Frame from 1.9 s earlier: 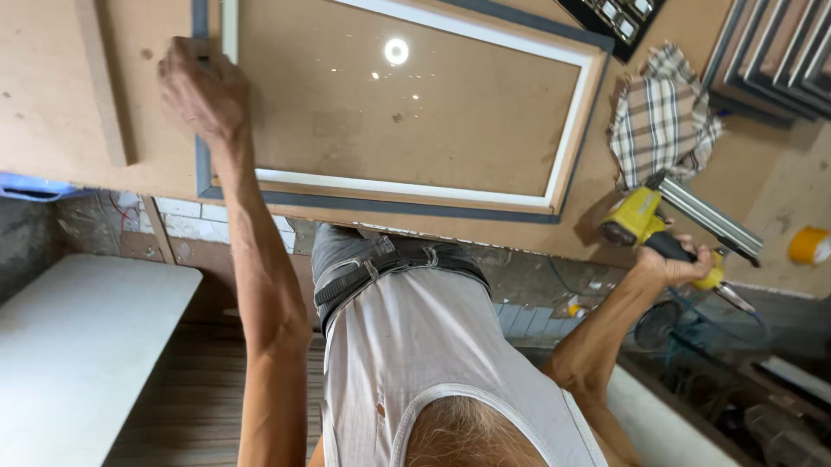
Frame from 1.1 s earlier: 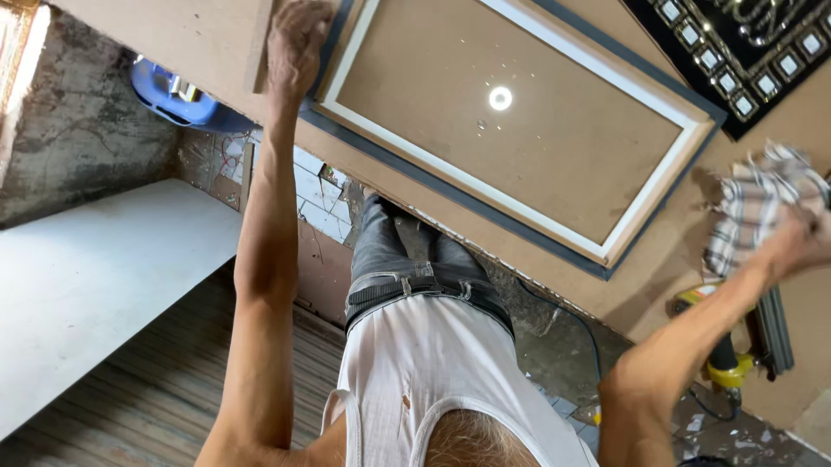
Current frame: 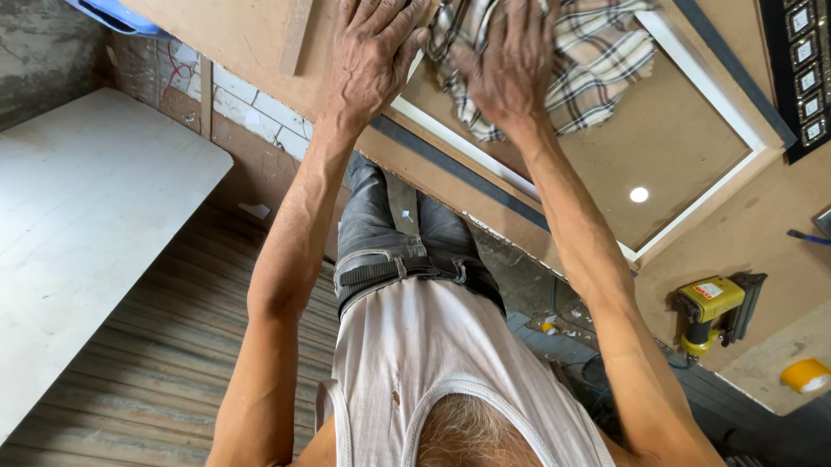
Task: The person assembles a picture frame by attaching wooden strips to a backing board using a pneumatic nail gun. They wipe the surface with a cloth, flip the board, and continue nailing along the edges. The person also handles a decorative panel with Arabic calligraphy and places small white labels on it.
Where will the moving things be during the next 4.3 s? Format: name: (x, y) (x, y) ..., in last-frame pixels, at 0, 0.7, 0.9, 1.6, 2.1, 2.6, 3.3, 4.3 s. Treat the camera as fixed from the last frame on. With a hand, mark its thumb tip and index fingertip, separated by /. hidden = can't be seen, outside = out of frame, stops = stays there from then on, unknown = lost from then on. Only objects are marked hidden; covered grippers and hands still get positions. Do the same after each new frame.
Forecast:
plaid cloth: (558, 58) (528, 44) (636, 119) (488, 64) (620, 212) (608, 83) (763, 238) (760, 278)
glazed picture frame with grey back: (571, 117) (567, 117) (556, 96) (528, 92) (523, 79) (568, 101) (564, 87) (580, 93)
black calligraphy panel with brown board back: (802, 71) (802, 71) (802, 71) (802, 71) (802, 71) (802, 71) (802, 71) outside
left hand: (421, 31)/outside (401, 22)/outside (391, 17)/outside (375, 16)/outside (378, 15)/outside (397, 16)/outside outside unknown
right hand: (458, 55)/outside (436, 32)/outside (585, 105)/(635, 64) (398, 78)/(418, 18) (579, 189)/(618, 188) (572, 112)/(588, 35) (763, 245)/(786, 217) outside

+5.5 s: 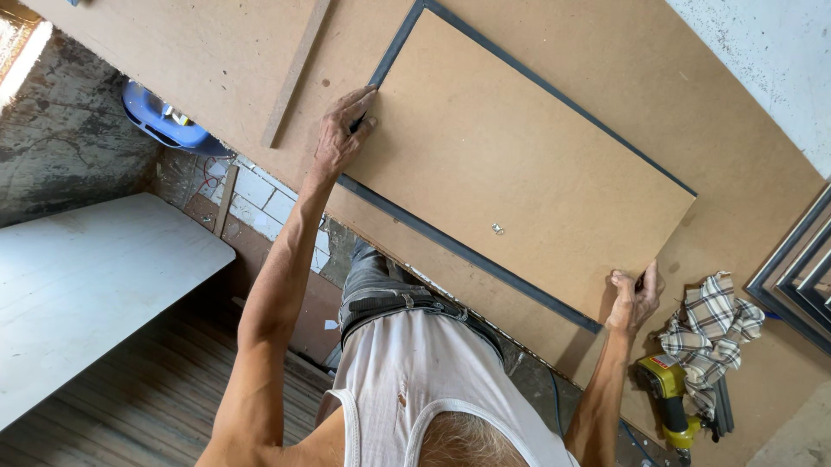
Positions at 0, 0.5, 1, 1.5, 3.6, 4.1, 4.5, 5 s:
yellow pneumatic nail gun: (675, 400) (675, 400) (675, 400) (675, 400) (606, 398) (608, 400) (663, 348) (679, 336)
glazed picture frame with grey back: (500, 188) (500, 183) (482, 203) (484, 199) (498, 200) stops
black calligraphy panel with brown board back: (513, 169) (509, 183) (487, 203) (488, 199) (498, 200) stops
left hand: (374, 122)/(374, 90) (360, 197)/(348, 133) (348, 189)/(341, 124) (346, 192)/(341, 128) unknown
right hand: (622, 276)/(648, 258) (583, 324)/(613, 304) (557, 334)/(599, 321) (559, 336)/(600, 320) (597, 424)/(620, 394) (603, 431)/(620, 397) (657, 373)/(675, 365) (676, 356)/(689, 344)

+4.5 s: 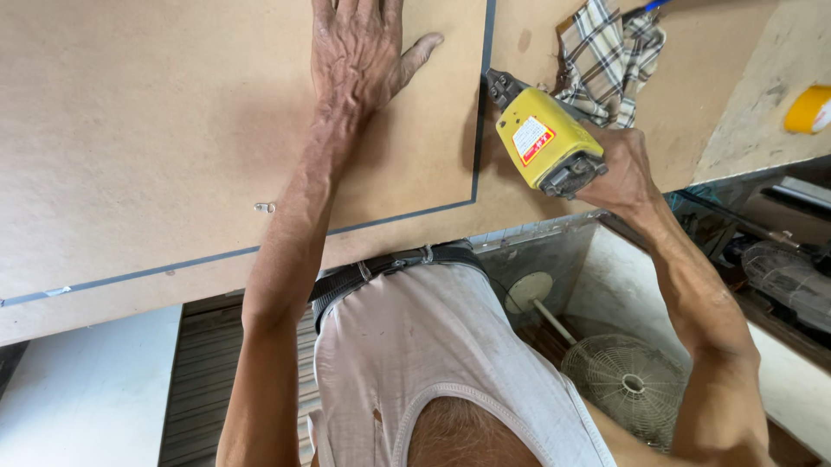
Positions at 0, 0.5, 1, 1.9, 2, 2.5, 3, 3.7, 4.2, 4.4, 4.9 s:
yellow pneumatic nail gun: (545, 140) (558, 112) (608, 101) (550, 65) (550, 66) (408, 51) (410, 45) outside outside outside outside
glazed picture frame with grey back: (234, 123) (234, 123) (234, 123) (225, 121) (220, 119) (192, 115) (207, 111) (204, 115) (216, 109) (218, 111) (122, 93)
black calligraphy panel with brown board back: (234, 123) (234, 123) (234, 123) (225, 121) (220, 119) (192, 115) (207, 111) (204, 115) (216, 109) (218, 111) (122, 93)
left hand: (440, 31)/outside (445, 40)/outside (422, 18)/outside outside outside outside outside outside outside outside (38, 86)/outside
right hand: (552, 169)/(567, 147) (564, 136)/(574, 110) (580, 156)/(586, 113) (541, 80)/(536, 47) (537, 80)/(534, 46) (400, 97)/(385, 55) (392, 90)/(383, 50) (141, 50)/outside (141, 47)/outside (143, 45)/outside outside

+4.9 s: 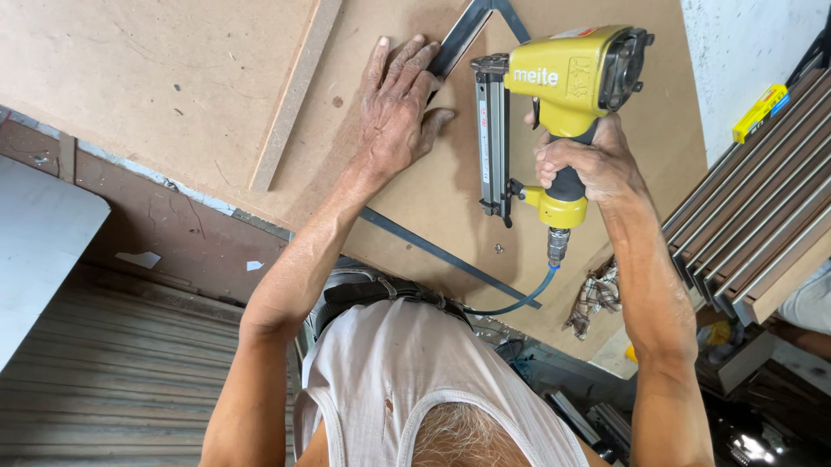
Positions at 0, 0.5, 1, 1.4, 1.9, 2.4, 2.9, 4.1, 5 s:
yellow pneumatic nail gun: (558, 117) (545, 127) (469, 207) (469, 225) (462, 273) (487, 301) (497, 318) (528, 355) (571, 322)
glazed picture frame with grey back: (500, 162) (501, 162) (493, 170) (488, 172) (494, 179) (487, 195) (470, 201) (427, 197) (452, 166)
black calligraphy panel with brown board back: (500, 162) (501, 162) (493, 170) (488, 172) (494, 179) (487, 195) (470, 201) (427, 197) (452, 166)
left hand: (449, 118)/(436, 85) (445, 122)/(429, 88) (399, 188)/(380, 164) (401, 181)/(381, 156) (371, 189)/(393, 167) (377, 199)/(393, 174) (423, 247)/(454, 230) (456, 274)/(485, 267) (445, 257)/(458, 244)
right hand: (549, 157)/(535, 119) (534, 168)/(523, 134) (481, 230)/(466, 195) (479, 249)/(470, 212) (454, 296)/(451, 259) (470, 322)/(472, 291) (469, 337)/(472, 312) (495, 367)/(502, 345) (553, 323)/(556, 306)

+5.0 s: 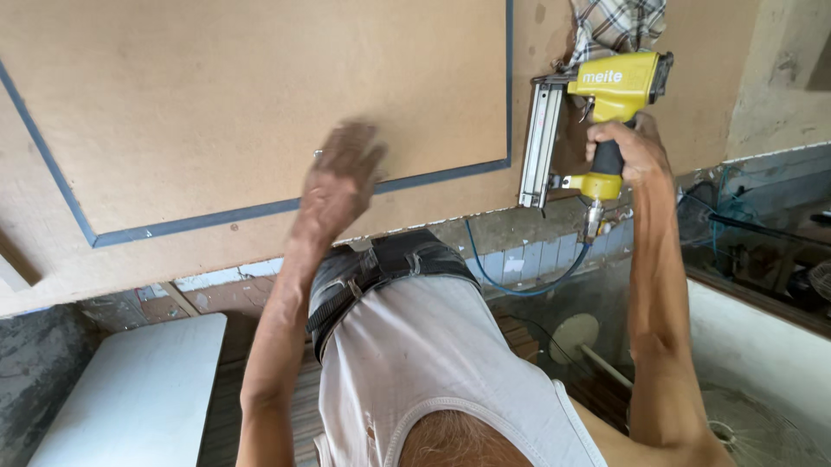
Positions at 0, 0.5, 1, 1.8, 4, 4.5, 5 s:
yellow pneumatic nail gun: (600, 117) (606, 60) stops
glazed picture frame with grey back: (279, 84) (274, 84) (362, 63) outside hidden hidden hidden
black calligraphy panel with brown board back: (279, 84) (274, 84) (362, 63) outside hidden hidden hidden
glazed white and gold picture frame with grey back: hidden hidden hidden hidden outside outside (276, 144)
left hand: (379, 174)/(380, 150) (92, 76)/outside outside (329, 152)/(305, 120) outside outside outside
right hand: (598, 136)/(590, 114) (471, 89)/(489, 82) (511, 227)/(513, 226) outside unknown

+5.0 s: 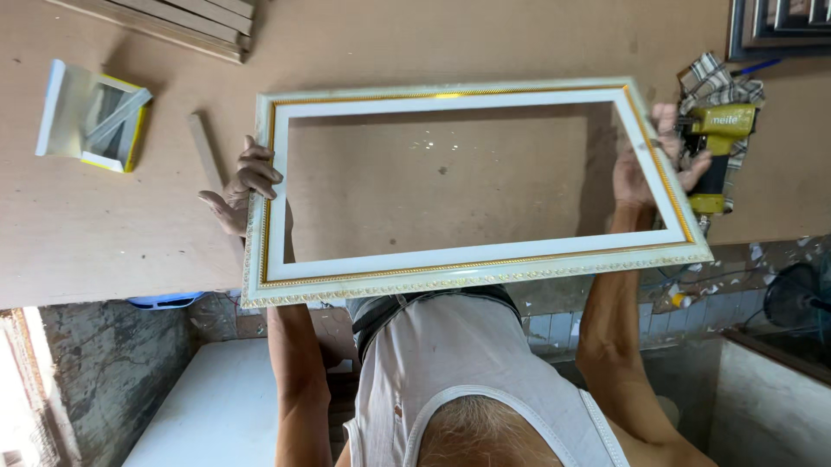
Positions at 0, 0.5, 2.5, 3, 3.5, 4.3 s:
glazed white and gold picture frame with grey back: (461, 188) (444, 110) outside stops
left hand: (188, 200)/(268, 196) (180, 106)/(225, 109) unknown
right hand: (722, 151)/(667, 120) (695, 86)/(669, 74) unknown

